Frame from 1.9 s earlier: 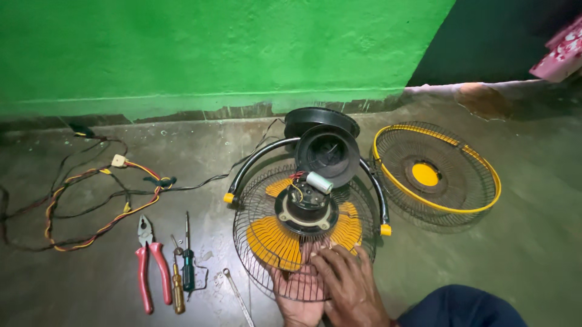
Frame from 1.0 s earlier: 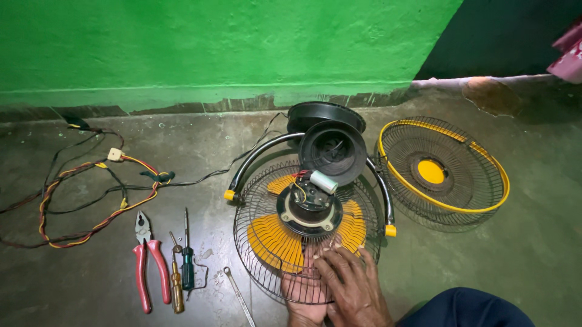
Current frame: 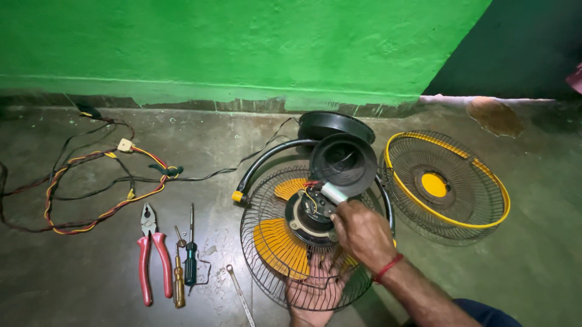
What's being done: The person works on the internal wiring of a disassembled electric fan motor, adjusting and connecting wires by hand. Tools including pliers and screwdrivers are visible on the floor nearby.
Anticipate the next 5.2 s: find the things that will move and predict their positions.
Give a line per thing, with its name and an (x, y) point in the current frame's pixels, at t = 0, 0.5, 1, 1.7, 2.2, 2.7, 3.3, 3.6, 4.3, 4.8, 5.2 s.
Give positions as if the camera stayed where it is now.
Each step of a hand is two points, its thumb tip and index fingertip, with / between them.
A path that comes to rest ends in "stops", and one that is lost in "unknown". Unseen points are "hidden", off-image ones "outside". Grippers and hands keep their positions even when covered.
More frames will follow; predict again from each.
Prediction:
left hand: (298, 264)/(323, 246) (299, 265)/(324, 246) (296, 265)/(325, 243) (299, 266)/(324, 250) (303, 264)/(324, 246) (299, 266)/(325, 248) (315, 274)/(328, 245) (300, 265)/(328, 247) (295, 265)/(322, 248) (295, 283)/(316, 266) (283, 285)/(310, 281)
right hand: (335, 219)/(341, 214) (335, 219)/(342, 214) (332, 216)/(342, 218) (330, 215)/(340, 216) (341, 222)/(339, 210) (343, 225)/(336, 217) (333, 222)/(339, 219) (341, 226)/(338, 218) (338, 224)/(342, 220) (341, 220)/(342, 215) (360, 243)/(360, 233)

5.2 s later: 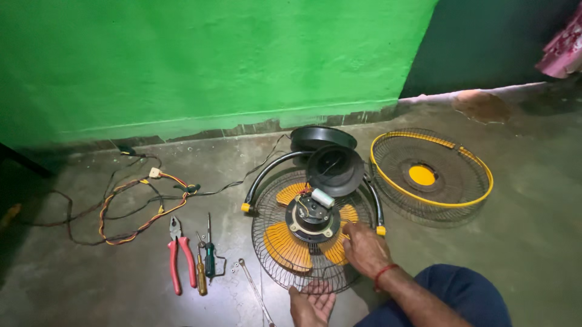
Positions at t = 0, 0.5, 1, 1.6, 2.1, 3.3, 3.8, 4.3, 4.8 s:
left hand: (290, 287)/(315, 282) (297, 285)/(310, 293) (295, 280)/(299, 284) (285, 246)/(281, 246) (281, 241)/(273, 234) (192, 188)/(213, 186) (181, 189)/(204, 186) (274, 208)/(273, 203) (317, 244)/(311, 213)
right hand: (345, 239)/(346, 231) (349, 255)/(346, 247) (348, 255)/(347, 246) (347, 220)/(343, 199) (340, 229)/(331, 204) (243, 284)/(249, 284) (237, 293)/(239, 288) (309, 216)/(306, 210) (339, 202)/(338, 197)

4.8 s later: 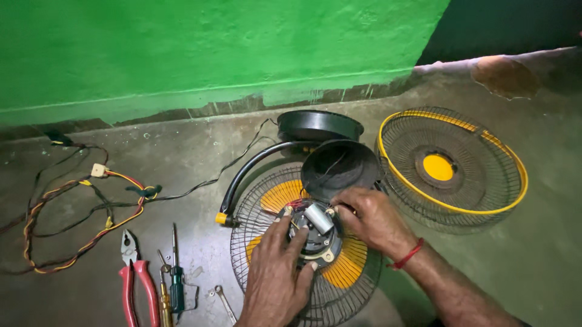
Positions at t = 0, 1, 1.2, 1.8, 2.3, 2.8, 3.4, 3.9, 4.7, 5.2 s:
right hand: (339, 210)/(337, 202) (327, 214)/(328, 205) (326, 214)/(329, 206) (327, 214)/(325, 206) stops

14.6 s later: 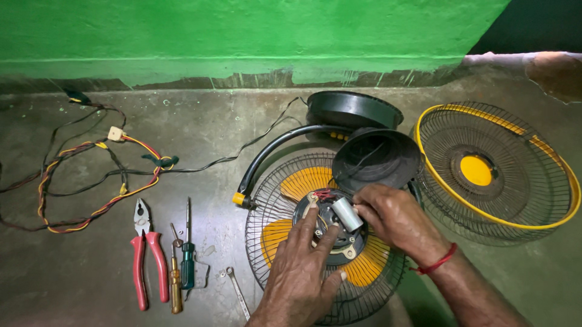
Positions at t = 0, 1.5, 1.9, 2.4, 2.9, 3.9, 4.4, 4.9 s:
right hand: (357, 211)/(359, 201) (362, 210)/(361, 198) (360, 210)/(360, 196) (359, 212)/(360, 202) (372, 212)/(366, 206) (376, 214)/(367, 207) stops

